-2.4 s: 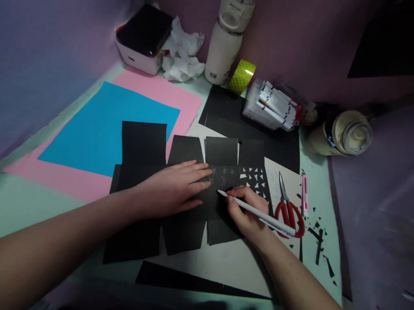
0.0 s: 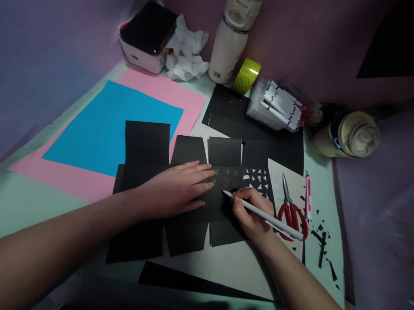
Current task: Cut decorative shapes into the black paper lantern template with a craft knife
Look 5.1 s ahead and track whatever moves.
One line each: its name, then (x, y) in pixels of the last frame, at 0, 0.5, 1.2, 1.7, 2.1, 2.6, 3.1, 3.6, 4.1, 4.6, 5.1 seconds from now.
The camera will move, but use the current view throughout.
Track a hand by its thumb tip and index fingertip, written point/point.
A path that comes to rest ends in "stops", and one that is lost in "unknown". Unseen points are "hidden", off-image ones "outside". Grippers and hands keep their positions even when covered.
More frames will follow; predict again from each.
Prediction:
white pen: (263, 214) (263, 216) (284, 215) (271, 211) (270, 210) (272, 211) (270, 211) (274, 213) (275, 215) (270, 214) (272, 213)
right hand: (235, 199)/(234, 202) (234, 201)/(235, 208) (254, 197)/(252, 193) (242, 196)/(240, 198) (241, 195)/(239, 198) (242, 196)/(240, 199) (240, 196)/(239, 198) (244, 196)/(244, 202) (244, 198)/(243, 202) stops

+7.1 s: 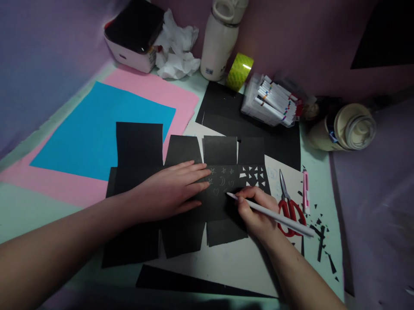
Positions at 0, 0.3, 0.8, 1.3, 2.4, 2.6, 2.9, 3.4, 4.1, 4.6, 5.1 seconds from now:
white pen: (270, 214) (266, 212) (269, 214) (270, 214) (275, 204) (274, 203) (274, 204) (275, 207) (274, 205) (278, 207) (275, 208)
right hand: (239, 197)/(238, 201) (237, 197)/(235, 201) (238, 197)/(238, 202) (239, 196)/(240, 203) (247, 191)/(243, 194) (246, 190)/(242, 193) (246, 191)/(243, 195) (246, 194)/(245, 201) (246, 191)/(243, 194) (250, 194)/(249, 200) (246, 195)/(244, 199)

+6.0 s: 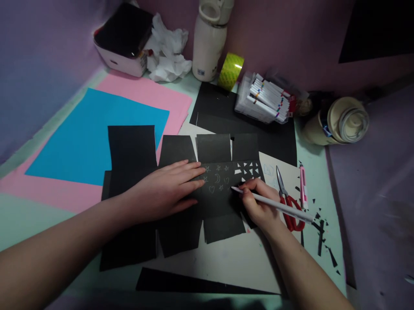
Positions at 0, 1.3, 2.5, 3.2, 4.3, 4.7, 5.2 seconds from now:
white pen: (272, 202) (272, 205) (274, 205) (292, 203) (280, 192) (274, 191) (273, 192)
right hand: (245, 189)/(242, 194) (243, 193)/(241, 199) (246, 192)/(245, 199) (260, 182)/(261, 178) (254, 180)/(249, 180) (248, 181)/(244, 183) (248, 181)/(243, 185)

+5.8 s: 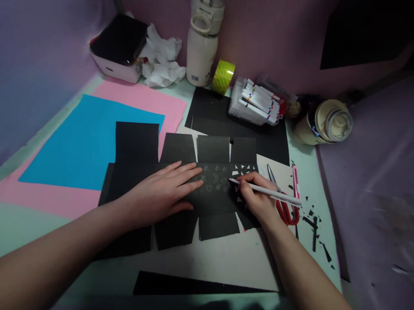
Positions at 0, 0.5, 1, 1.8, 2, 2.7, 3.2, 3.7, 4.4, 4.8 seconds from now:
white pen: (266, 191) (269, 192) (271, 193) (267, 193) (268, 193) (268, 194) (267, 194) (267, 195) (285, 223) (267, 220)
right hand: (242, 181)/(238, 184) (245, 183)/(242, 188) (245, 183)/(243, 188) (243, 183)/(240, 187) (244, 181)/(241, 187) (245, 182)/(241, 187) (243, 184)/(239, 188) (244, 184)/(240, 189) (256, 197)/(253, 195) (237, 204)/(234, 204)

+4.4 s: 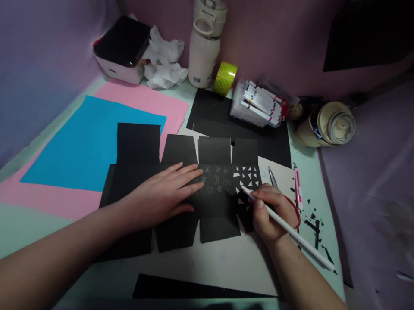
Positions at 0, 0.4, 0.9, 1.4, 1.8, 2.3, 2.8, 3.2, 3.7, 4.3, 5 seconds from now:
white pen: (287, 227) (269, 224) (261, 216) (258, 216) (262, 217) (261, 217) (262, 217) (264, 218) (263, 220) (268, 215) (273, 198)
black paper lantern template: (181, 191) (182, 191) (184, 191) (184, 191) (184, 191) (184, 191) (184, 191) (184, 191) (184, 191) (180, 184) (180, 181)
left hand: (193, 207)/(204, 186) (193, 205)/(204, 189) (194, 206)/(204, 189) (193, 207)/(204, 188) (193, 207)/(204, 188) (194, 206)/(204, 189) (194, 206)/(204, 189) (193, 206)/(204, 189) (193, 207)/(204, 190) (191, 197)/(201, 186) (192, 207)/(202, 185)
right hand: (257, 200)/(254, 198) (239, 206)/(235, 206) (235, 201)/(231, 206) (232, 202)/(229, 206) (234, 205)/(234, 212) (235, 201)/(232, 206) (234, 201)/(232, 206) (235, 203)/(234, 208) (235, 207)/(234, 213) (248, 194)/(248, 188) (243, 191)/(244, 190)

